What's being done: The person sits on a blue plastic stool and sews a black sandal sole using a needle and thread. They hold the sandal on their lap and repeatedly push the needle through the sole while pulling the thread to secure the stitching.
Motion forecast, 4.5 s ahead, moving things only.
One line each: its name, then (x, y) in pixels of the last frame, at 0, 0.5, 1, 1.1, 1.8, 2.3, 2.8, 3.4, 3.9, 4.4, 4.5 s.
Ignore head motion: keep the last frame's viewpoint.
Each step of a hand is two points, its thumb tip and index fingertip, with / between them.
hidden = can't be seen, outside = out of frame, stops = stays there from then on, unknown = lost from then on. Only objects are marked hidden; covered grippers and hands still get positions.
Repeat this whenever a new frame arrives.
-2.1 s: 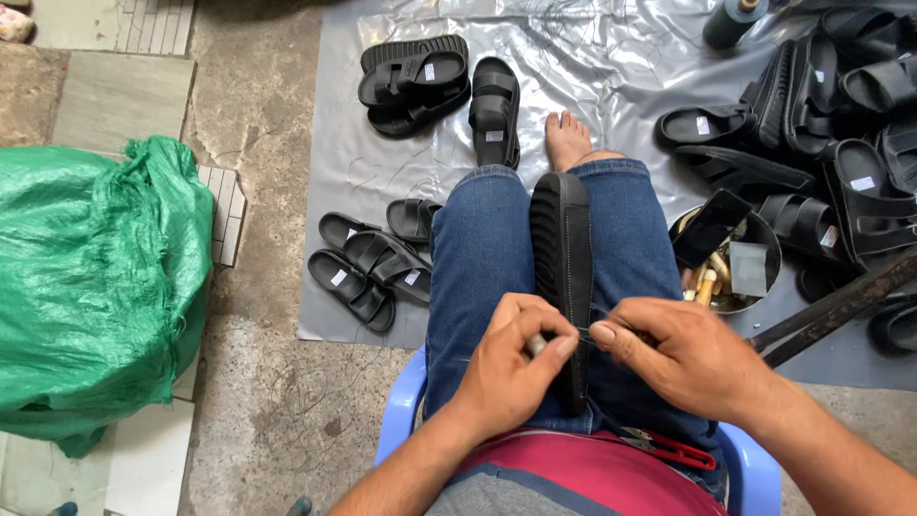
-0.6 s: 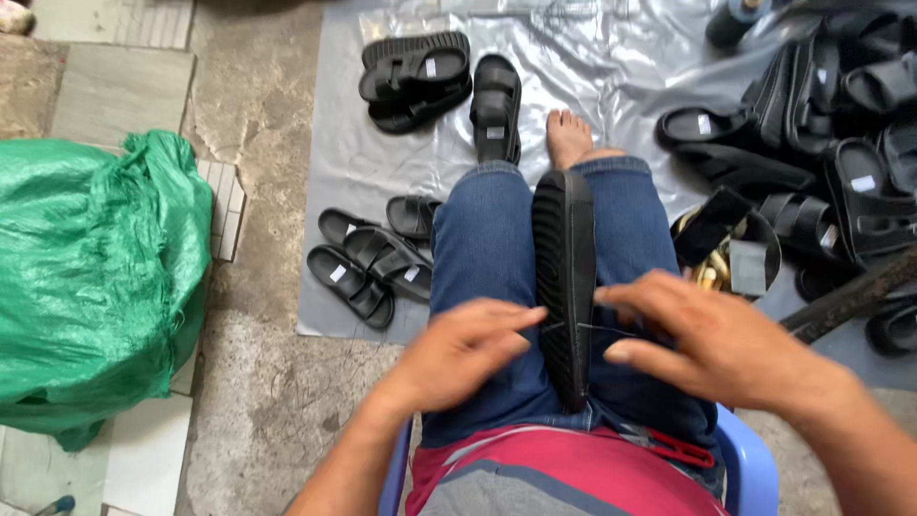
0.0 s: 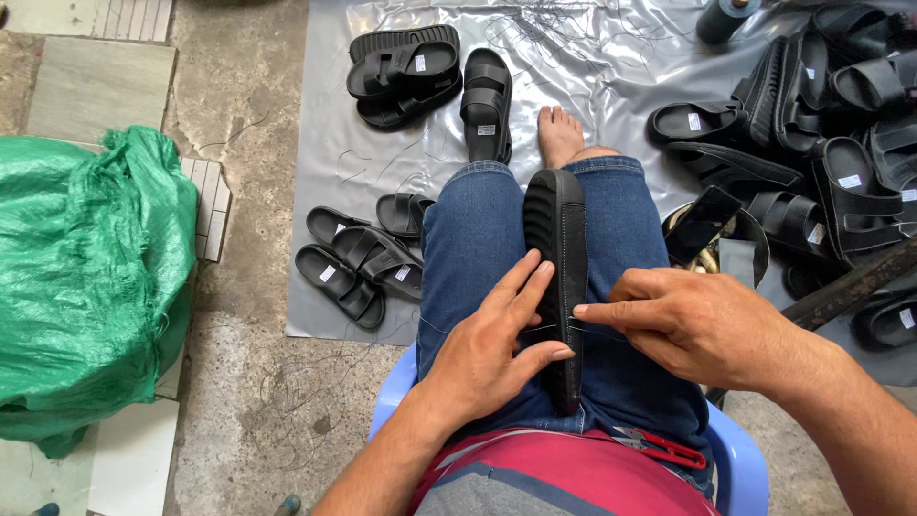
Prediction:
stitching awl needle: hidden hidden hidden hidden hidden hidden hidden hidden (617, 311) (601, 293) (599, 293)
thin sewing thread: hidden hidden (549, 327) (549, 327) (551, 321) (615, 326) (579, 314) (588, 335) (542, 330) (540, 321) (512, 319)
small thread bobbin: hidden hidden hidden hidden hidden hidden (519, 324) (466, 313) (506, 349) (435, 307) (428, 303)
left hand: (563, 355)/(551, 267) (572, 351)/(561, 268) (584, 347)/(567, 265) (575, 347)/(557, 267) (530, 321)/(529, 292) (567, 347)/(573, 290) (555, 322)/(558, 320) (519, 348)/(537, 300) (541, 374)/(548, 303) (472, 307)/(496, 288) (409, 270)/(441, 269)
right hand: (626, 330)/(577, 312) (616, 334)/(581, 314) (594, 322)/(589, 313) (595, 326)/(588, 310) (598, 337)/(578, 313) (703, 325)/(644, 277) (590, 323)/(599, 336) (637, 314)/(628, 276) (593, 316)/(585, 304) (616, 342)/(587, 295) (636, 319)/(595, 283)

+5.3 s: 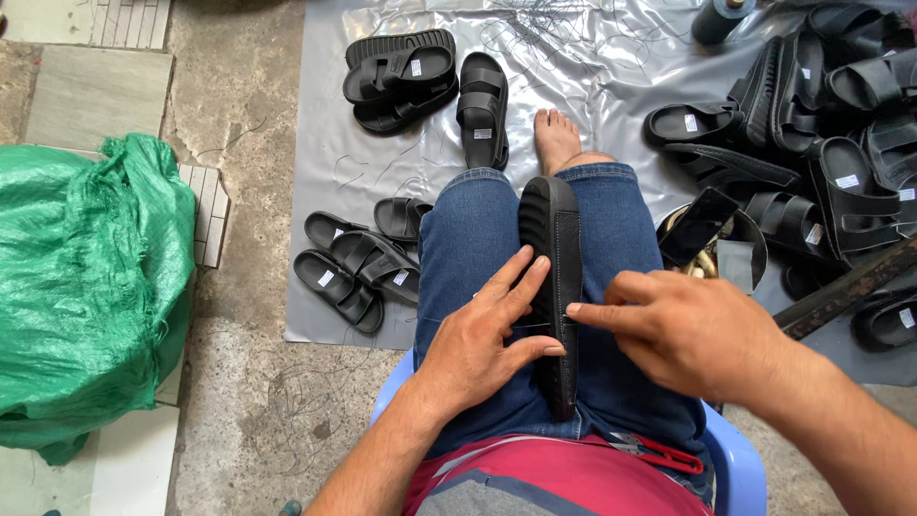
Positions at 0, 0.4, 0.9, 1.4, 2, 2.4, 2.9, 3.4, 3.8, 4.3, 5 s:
stitching awl needle: hidden hidden (547, 315) hidden hidden hidden hidden hidden (620, 323) (596, 298) hidden
thin sewing thread: (542, 327) (535, 329) (528, 332) (542, 317) (595, 313) (583, 313) (572, 334) (572, 344) (662, 260) (537, 319) (538, 319)
small thread bobbin: hidden hidden hidden (494, 339) (498, 340) (500, 340) (503, 340) (503, 353) (503, 365) hidden hidden
left hand: (558, 350)/(545, 261) (564, 350)/(548, 261) (540, 350)/(524, 284) (526, 342)/(534, 332) (549, 348)/(566, 292) (567, 325)/(571, 315) (554, 363)/(554, 350) (516, 351)/(523, 319) (540, 386)/(547, 326) (474, 318)/(490, 302) (548, 344)/(539, 263)
right hand: (617, 333)/(572, 310) (605, 324)/(568, 309) (584, 331)/(570, 309) (595, 338)/(569, 312) (688, 324)/(630, 281) (602, 333)/(582, 287) (600, 346)/(603, 351) (594, 336)/(585, 315) (589, 321)/(583, 309) (610, 347)/(583, 293) (616, 323)/(566, 304)

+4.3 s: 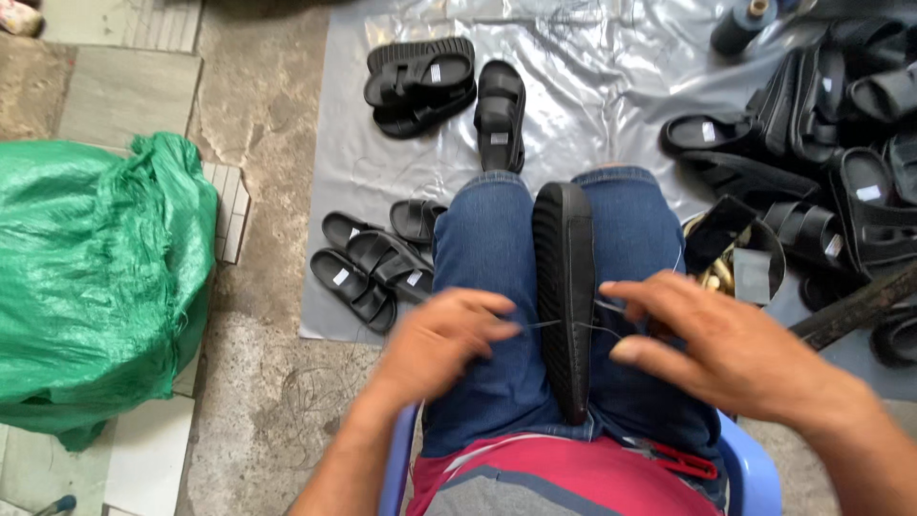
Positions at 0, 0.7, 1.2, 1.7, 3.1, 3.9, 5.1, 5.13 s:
stitching awl needle: (610, 305) hidden hidden hidden hidden hidden (632, 317) (633, 319)
thin sewing thread: (552, 324) (553, 323) hidden hidden (625, 329) (600, 344) (562, 307) (562, 307)
left hand: (489, 321)/(505, 306) (562, 349)/(555, 268) (578, 347)/(571, 269) (572, 345)/(565, 269) (603, 355)/(599, 295) (568, 366)/(573, 353) (541, 317)/(559, 285) (541, 319)/(558, 285)
right hand: (623, 354)/(597, 301) (629, 331)/(581, 310) (620, 335)/(588, 312) (595, 323)/(582, 313) (696, 345)/(636, 291) (686, 299)/(678, 313) (597, 312)/(593, 305) (599, 315)/(594, 307)

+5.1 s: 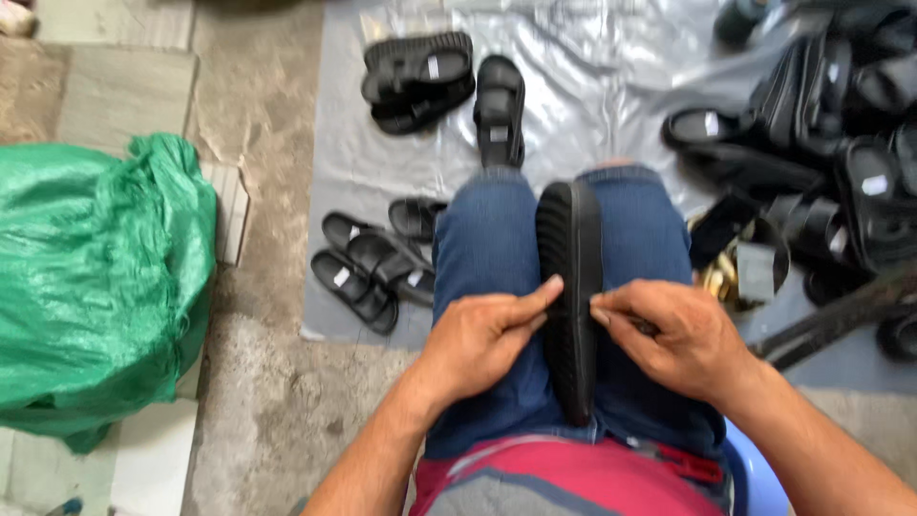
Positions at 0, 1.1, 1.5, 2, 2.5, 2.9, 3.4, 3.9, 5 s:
stitching awl needle: (635, 322) hidden hidden (571, 306) (565, 307) (619, 313) (690, 321) (654, 310) hidden
thin sewing thread: (562, 312) (553, 319) (550, 322) (553, 319) (551, 316) (612, 325) (616, 319) (593, 312) (586, 337)
left hand: (541, 323)/(558, 289) (576, 351)/(565, 260) (570, 349)/(563, 259) (532, 333)/(534, 324) (529, 314)/(525, 290) (550, 331)/(592, 281) (593, 327)/(598, 311) (575, 325)/(579, 306) (569, 361)/(570, 351)
right hand: (600, 319)/(595, 310) (633, 343)/(594, 309) (617, 324)/(587, 308) (614, 325)/(593, 302) (607, 331)/(585, 307) (674, 338)/(622, 296) (653, 352)/(635, 262) (608, 313)/(603, 317) (637, 341)/(629, 344)

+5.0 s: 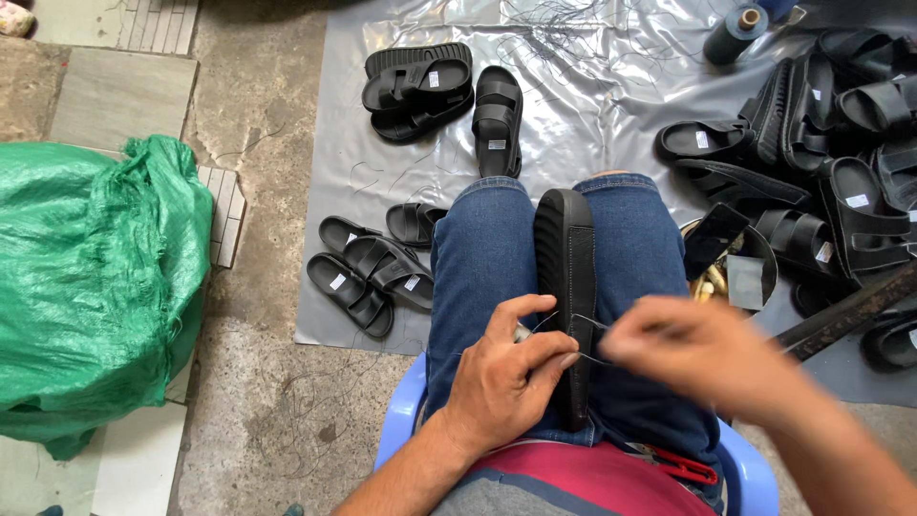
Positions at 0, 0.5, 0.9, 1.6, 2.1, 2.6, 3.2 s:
stitching awl needle: hidden hidden (641, 315) (581, 301) hidden hidden hidden
thin sewing thread: (586, 335) (581, 339) (578, 310) (555, 309) hidden hidden hidden
small thread bobbin: (521, 334) (480, 308) (472, 295) (457, 273) hidden hidden hidden
left hand: (570, 358)/(571, 349) (538, 359)/(552, 356) (562, 358)/(560, 284) (528, 316)/(528, 256) (573, 340)/(565, 258) stops
right hand: (635, 341)/(627, 343) (606, 324)/(608, 314) (609, 314)/(597, 301) (635, 321)/(588, 300) (641, 319)/(588, 300) (623, 312)/(587, 300) (602, 311)/(589, 298)

